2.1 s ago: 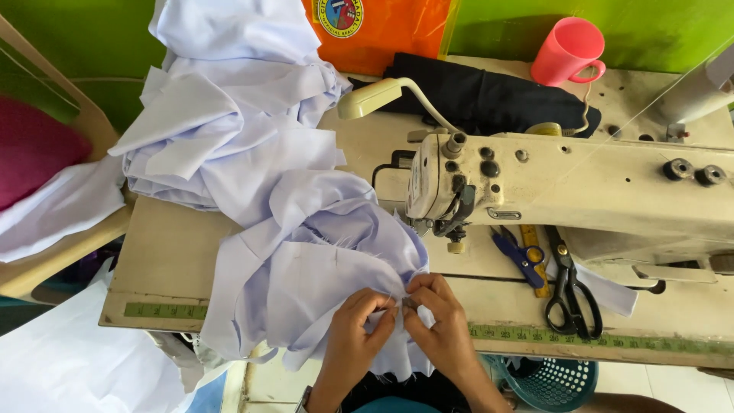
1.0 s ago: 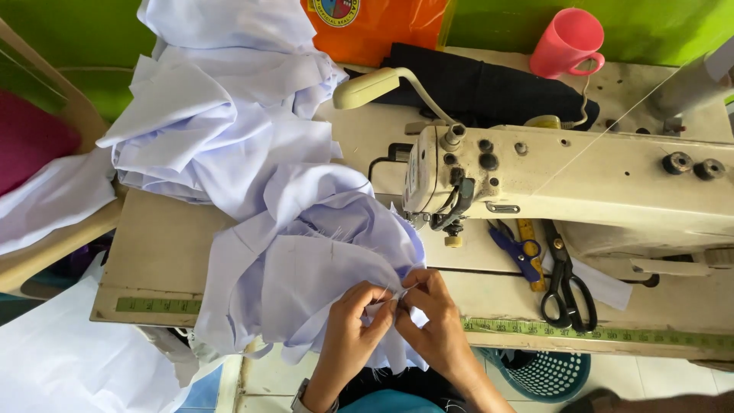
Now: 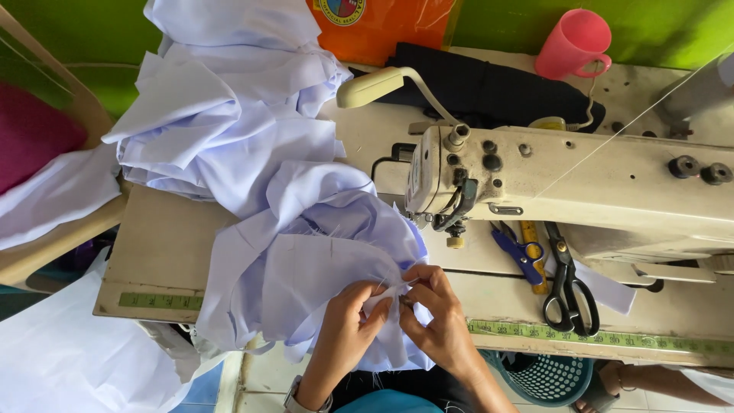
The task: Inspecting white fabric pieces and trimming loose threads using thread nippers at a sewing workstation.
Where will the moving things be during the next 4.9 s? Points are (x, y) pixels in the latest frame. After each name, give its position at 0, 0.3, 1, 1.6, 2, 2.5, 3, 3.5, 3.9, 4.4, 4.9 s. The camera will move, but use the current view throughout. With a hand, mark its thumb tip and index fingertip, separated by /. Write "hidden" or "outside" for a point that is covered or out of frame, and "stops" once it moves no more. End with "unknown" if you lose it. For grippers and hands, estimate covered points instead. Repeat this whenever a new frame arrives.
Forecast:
small metal thread-cutting blade: (405, 299) (403, 302) (401, 303) (396, 304) (405, 302) (398, 304) (395, 303) (408, 301) (412, 296) (405, 289) (393, 289)
left hand: (387, 303)/(390, 296) (388, 303)/(390, 296) (381, 304)/(384, 295) (382, 305)/(384, 302) (385, 307)/(383, 305) (382, 306)/(380, 308) (381, 308)/(381, 305) (378, 308)/(374, 307) (381, 304)/(375, 305) (381, 301)/(374, 307) (375, 301)/(373, 296)
right hand: (403, 306)/(404, 306) (401, 306)/(399, 304) (399, 309)/(397, 309) (395, 310)/(395, 312) (403, 308)/(403, 312) (396, 308)/(396, 311) (391, 310)/(395, 313) (406, 308)/(407, 310) (408, 309)/(408, 293) (410, 290)/(408, 287) (393, 297)/(393, 298)

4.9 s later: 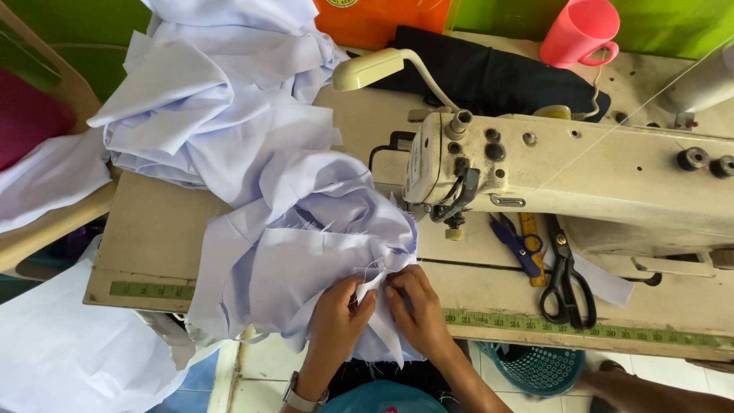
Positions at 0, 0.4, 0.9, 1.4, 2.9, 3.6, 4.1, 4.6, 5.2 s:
small metal thread-cutting blade: (390, 281) (385, 283) (380, 283) (386, 283) (377, 288) stops
left hand: (372, 293)/(370, 288) (372, 293)/(369, 292) (369, 293)/(368, 286) (368, 293)/(367, 293) (366, 297)/(365, 301) (364, 299)/(361, 304) (365, 299)/(363, 306) (365, 298)/(364, 303) (361, 296)/(362, 297)

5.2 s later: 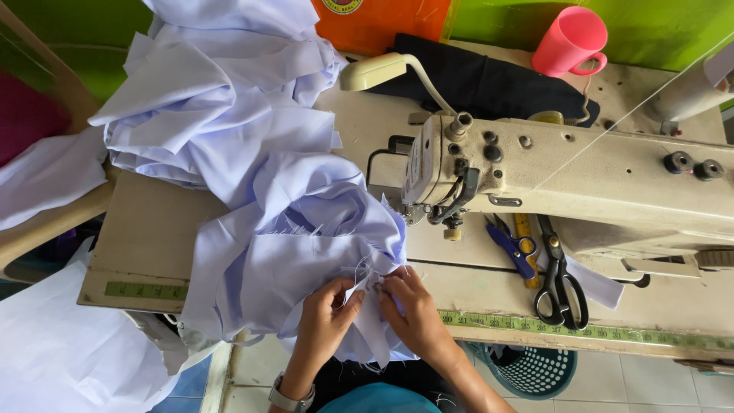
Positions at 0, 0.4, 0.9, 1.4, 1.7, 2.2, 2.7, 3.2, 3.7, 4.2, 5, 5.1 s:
small metal thread-cutting blade: (380, 287) (387, 288) (376, 292) (375, 293) (375, 294) (371, 298) (373, 296) (380, 294) (384, 299) (373, 303) stops
left hand: (362, 294)/(362, 295) (367, 303)/(362, 303) (364, 305)/(365, 303) (365, 306)/(362, 311) (365, 306)/(361, 312) (364, 305)/(359, 311) (363, 306)/(359, 313) (358, 305)/(355, 312) (366, 312)/(364, 303) (364, 315)/(363, 307) (364, 314)/(363, 309) (364, 315)/(360, 317)
right hand: (382, 294)/(380, 295) (386, 295)/(387, 301) (379, 300)/(382, 304) (380, 300)/(382, 305) (378, 302)/(381, 307) (374, 303)/(377, 306) (377, 304)/(378, 306) (379, 301)/(375, 299) (384, 306)/(384, 310) (377, 310)/(381, 315) stops

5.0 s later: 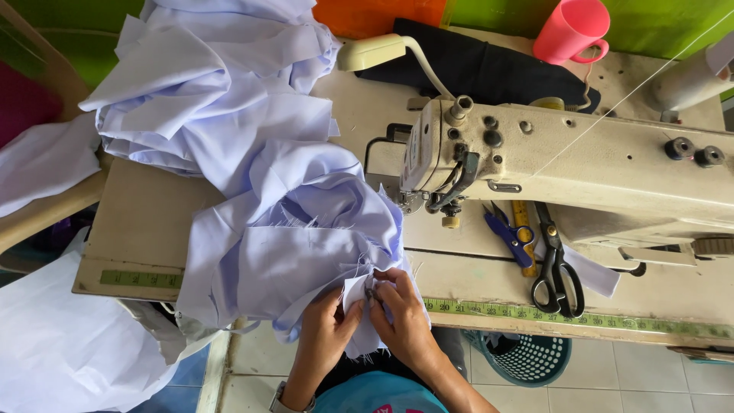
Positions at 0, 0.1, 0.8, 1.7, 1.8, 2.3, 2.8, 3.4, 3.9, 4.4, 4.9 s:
small metal thread-cutting blade: (370, 293) (370, 293) (370, 293) (369, 297) (369, 298) (374, 296) (374, 311) (370, 312) (371, 314) (370, 312) (378, 311)
left hand: (361, 302)/(361, 298) (362, 303)/(358, 306) (361, 305)/(356, 309) (355, 306)/(347, 319) (356, 307)/(349, 318) (354, 313)/(348, 314) (358, 318)/(355, 323) (359, 321)/(357, 324) (358, 322)/(350, 336) stops
right hand: (374, 300)/(381, 306) (374, 298)/(381, 306) (374, 300)/(379, 304) (374, 305)/(376, 305) (373, 305)/(376, 307) (375, 304)/(373, 306) (376, 318)/(381, 327) stops

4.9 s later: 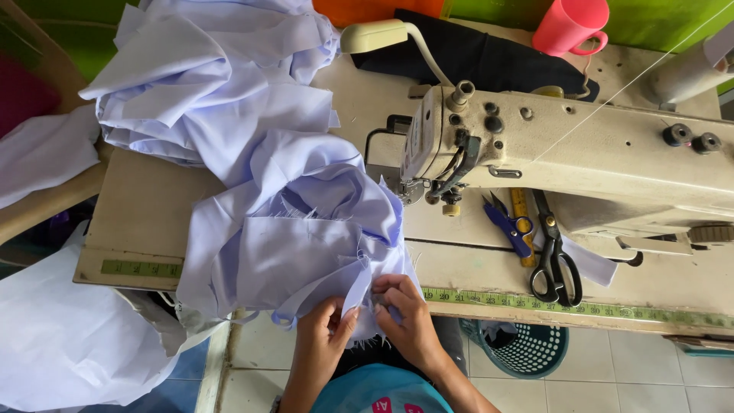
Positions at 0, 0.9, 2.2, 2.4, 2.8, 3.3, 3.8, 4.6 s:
left hand: (357, 312)/(354, 321) (363, 321)/(357, 329) (359, 332)/(353, 328) (368, 316)/(362, 313) (368, 299)/(360, 308) (363, 299)/(356, 308) stops
right hand: (377, 307)/(379, 312) (378, 314)/(382, 322) (378, 319)/(383, 324) (379, 298)/(390, 308) (386, 294)/(397, 303) (386, 291)/(386, 295) (378, 294)/(381, 299) (381, 295)/(388, 302)

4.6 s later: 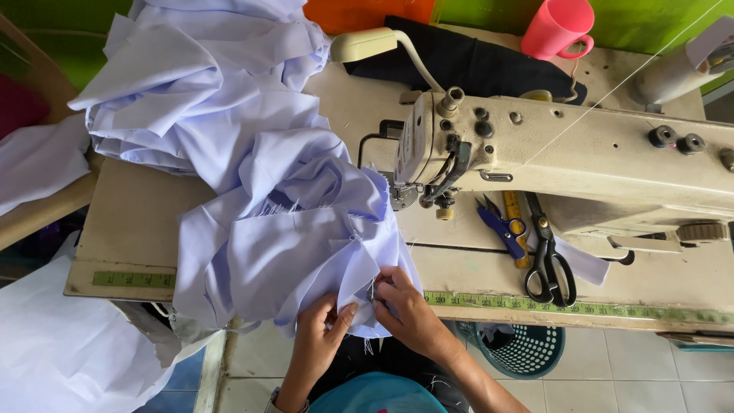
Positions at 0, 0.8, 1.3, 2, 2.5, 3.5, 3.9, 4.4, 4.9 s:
small metal thread-cutting blade: (374, 294) (383, 292) (374, 306) (371, 308) (372, 308) (371, 310) (385, 298) (398, 290) (381, 316)
left hand: (355, 308)/(350, 318) (363, 318)/(351, 321) (360, 316)/(354, 320) (357, 317)/(351, 322) (357, 320)/(346, 331) (354, 320)/(348, 326) (335, 318)/(333, 320) (378, 331)/(381, 320) (360, 324)/(358, 328)
right hand: (375, 302)/(382, 308) (384, 301)/(394, 310) (377, 312)/(380, 318) (373, 314)/(377, 320) (374, 313)/(381, 321) (373, 318)/(374, 321) (384, 308)/(393, 317) (396, 296)/(384, 288) (380, 324)/(385, 332)

